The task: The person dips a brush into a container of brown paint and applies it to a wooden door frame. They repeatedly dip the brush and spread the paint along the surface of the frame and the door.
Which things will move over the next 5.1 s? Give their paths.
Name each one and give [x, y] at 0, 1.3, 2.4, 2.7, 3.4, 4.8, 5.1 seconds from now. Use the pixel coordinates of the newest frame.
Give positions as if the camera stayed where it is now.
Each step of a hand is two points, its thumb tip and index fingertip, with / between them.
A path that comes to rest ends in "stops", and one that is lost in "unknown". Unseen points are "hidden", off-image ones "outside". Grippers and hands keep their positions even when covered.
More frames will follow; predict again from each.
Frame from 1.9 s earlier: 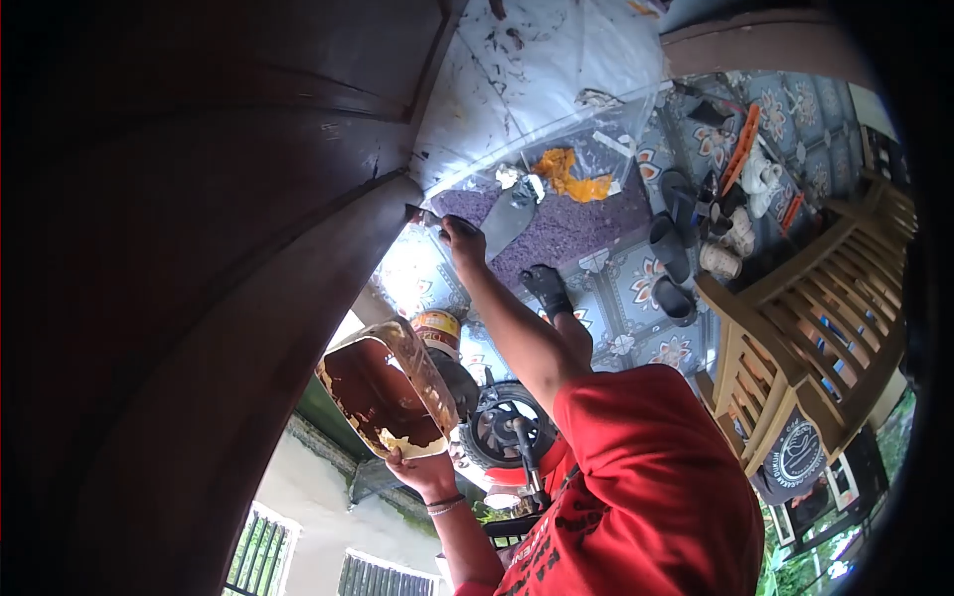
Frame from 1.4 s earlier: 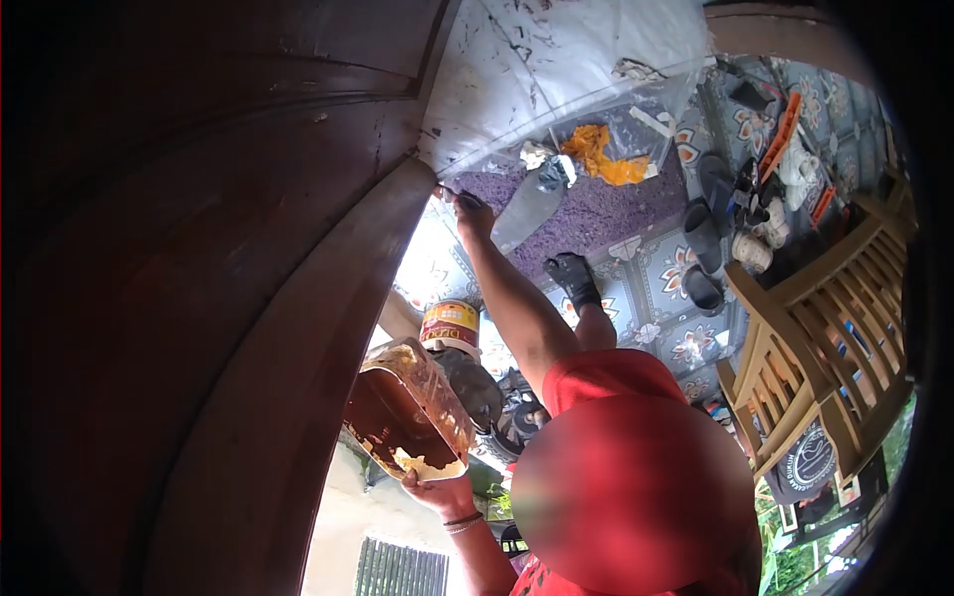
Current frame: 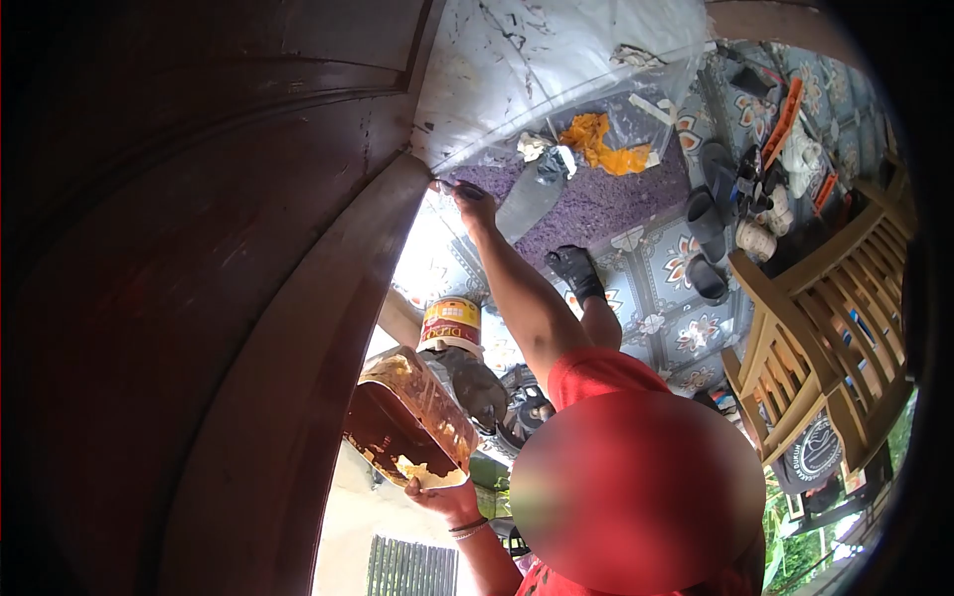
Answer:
rectangular plastic paint container: [410, 420] outside hidden hidden hidden hidden hidden
left hand: [414, 480]/[405, 446] outside unknown

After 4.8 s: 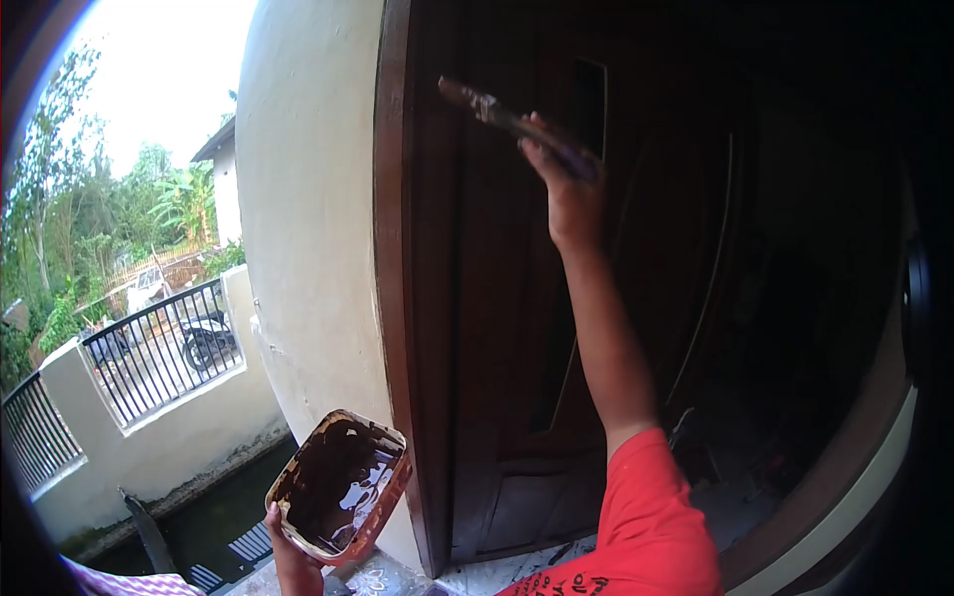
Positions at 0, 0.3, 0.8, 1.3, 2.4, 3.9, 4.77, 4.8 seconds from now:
rectangular plastic paint container: [340, 487] [330, 495] [332, 496] [326, 520] [400, 568] [418, 567] [413, 559] [413, 560]
purple-handled paintbrush: [514, 125] [493, 105] [499, 262] [480, 300] [470, 462] [478, 413] [494, 255] [523, 230]
left hand: [273, 502]/[298, 477] [268, 517]/[286, 494] [271, 516]/[289, 494] [267, 543]/[283, 521] outside/[370, 587] outside/[389, 588] outside/[382, 579] outside/[382, 580]
right hand: [529, 143]/[531, 121] [500, 119]/[499, 103] [507, 276]/[500, 256] [486, 318]/[482, 298] [475, 464]/[462, 459] [485, 422]/[473, 417] [496, 262]/[489, 249] [498, 226]/[492, 213]

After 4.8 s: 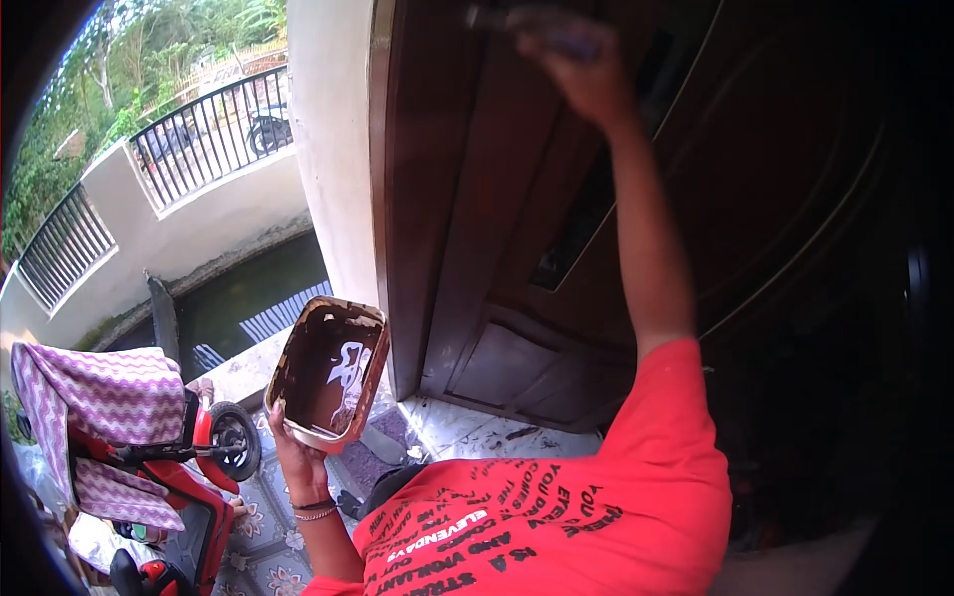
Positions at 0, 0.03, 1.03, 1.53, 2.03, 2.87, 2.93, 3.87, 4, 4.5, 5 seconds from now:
rectangular plastic paint container: [326, 374] [326, 375] [320, 368] [309, 360] [309, 368] [317, 394] [318, 394] [335, 387] [334, 388] [328, 389] [324, 395]
purple-handled paintbrush: [522, 27] [572, 8] outside hidden [507, 27] [440, 277] [457, 237] [468, 214] [485, 160] [450, 266] [556, 29]
left hand: [272, 407]/[290, 385] [272, 408]/[290, 386] [268, 401]/[284, 380] [258, 393]/[276, 369] [259, 399]/[275, 376] [268, 429]/[282, 407] [270, 431]/[284, 410] [287, 417]/[300, 397] [286, 419]/[300, 398] [281, 420]/[296, 400] [277, 426]/[291, 405]
right hand: [523, 36]/[518, 19] outside outside unknown

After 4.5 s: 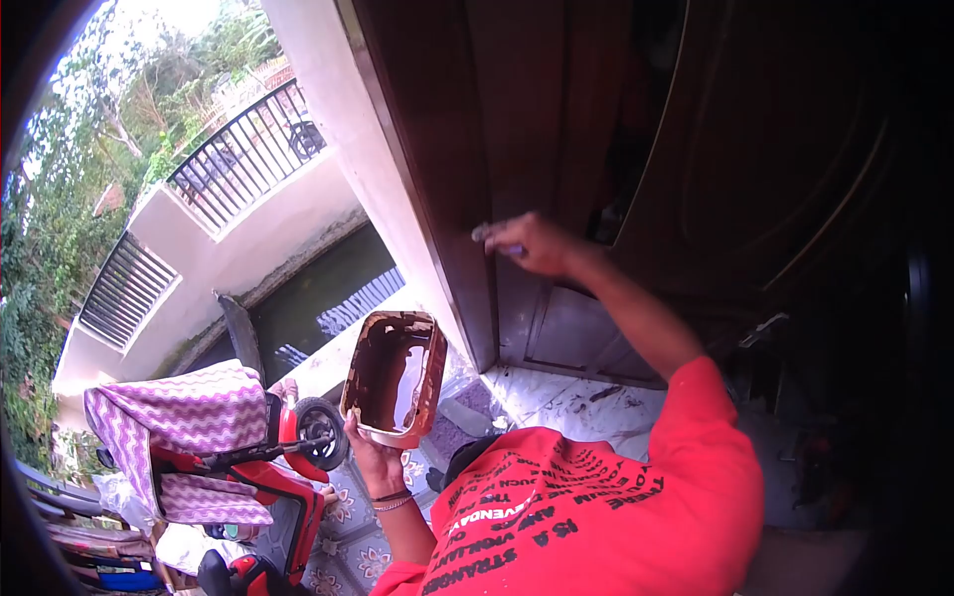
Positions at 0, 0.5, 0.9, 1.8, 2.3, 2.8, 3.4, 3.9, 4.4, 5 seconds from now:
rectangular plastic paint container: [394, 378] [390, 384] [390, 382] [442, 398] [443, 380] [425, 381] [414, 385] stops
purple-handled paintbrush: [495, 240] outside [506, 260] [463, 375] [487, 372] [484, 299] [479, 270] [489, 260] stops
left hand: [349, 414]/[364, 392] [346, 420]/[359, 397] [349, 414]/[362, 392] [406, 423]/[405, 411] [406, 409]/[405, 401] [391, 411]/[395, 401] [382, 416]/[386, 403] stops
right hand: [504, 248]/[484, 240] outside [515, 273]/[506, 262] [462, 385]/[455, 376] [510, 391]/[499, 383] [488, 316]/[489, 311] [480, 288]/[482, 283] [489, 276]/[492, 269] [494, 278]/[498, 270] [494, 282]/[497, 277]

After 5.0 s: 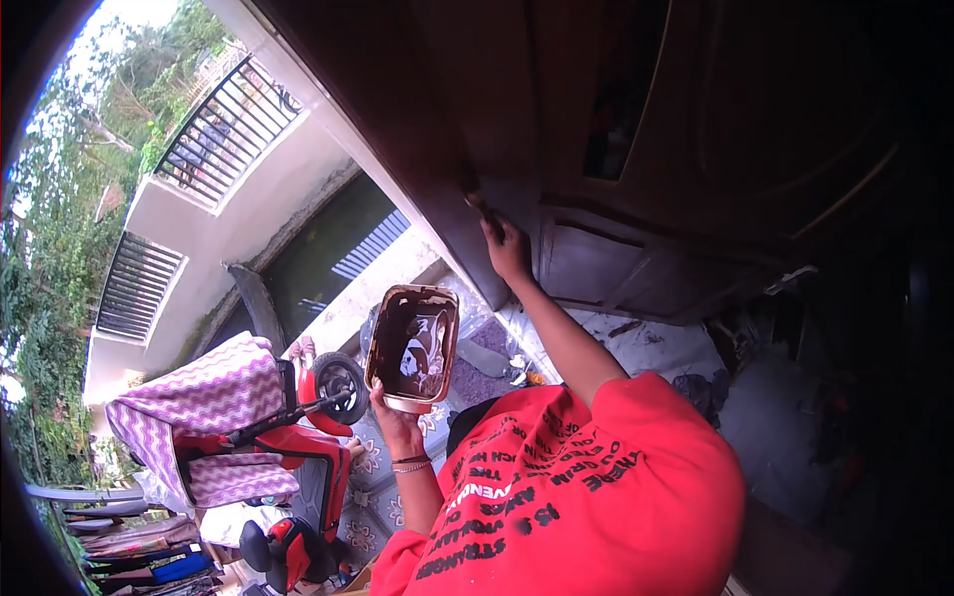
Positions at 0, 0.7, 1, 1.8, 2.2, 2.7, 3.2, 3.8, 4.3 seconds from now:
rectangular plastic paint container: [411, 347] [407, 350] [403, 349] [397, 353] [400, 346] [400, 322] [385, 311] [410, 315] [389, 294]
purple-handled paintbrush: [480, 209] [505, 272] [488, 244] [496, 272] [496, 291] [453, 313] [373, 327] [396, 310] [391, 301]
left hand: [376, 385]/[386, 364] [370, 386]/[380, 370] [368, 384]/[377, 369] [365, 390]/[372, 374] [364, 381]/[375, 367] [361, 345]/[367, 340] [344, 323]/[351, 316] [364, 312]/[373, 307] [342, 290]/[356, 289]
right hand: [485, 227]/[490, 220] [504, 276]/[512, 274] [491, 257]/[499, 251] [497, 286]/[506, 279] [494, 296]/[506, 291] [480, 327]/[474, 311] [382, 339]/[373, 326] [386, 311]/[395, 305] [381, 304]/[391, 302]

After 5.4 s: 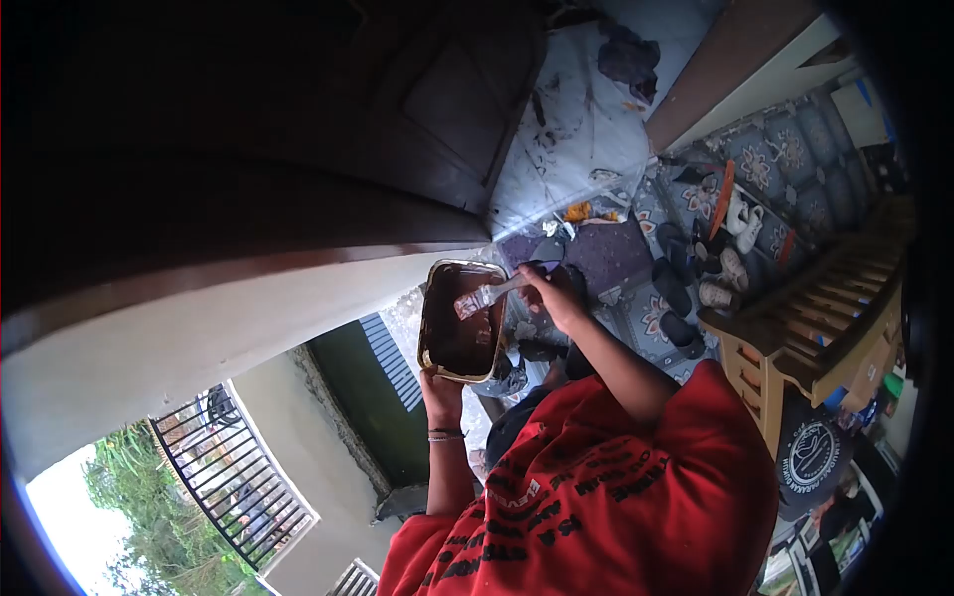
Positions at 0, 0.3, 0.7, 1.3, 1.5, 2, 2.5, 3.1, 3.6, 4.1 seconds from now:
rectangular plastic paint container: [462, 322] [482, 297] [472, 319] stops
purple-handled paintbrush: [499, 289] [494, 212] [428, 191] [412, 184] [445, 194] [439, 206] [446, 209] [452, 198] [473, 202] [483, 207]
left hand: [431, 365]/[439, 342] [454, 339]/[461, 320] [448, 359]/[455, 340] [449, 367]/[452, 352] stops
right hand: [522, 267]/[517, 278] [517, 197]/[505, 207] [453, 173]/[446, 184] [442, 164]/[431, 176] [461, 180]/[460, 194] [463, 186]/[456, 199] [471, 191]/[459, 202] [475, 185]/[469, 193] [489, 194]/[486, 202] [491, 202]/[490, 211]

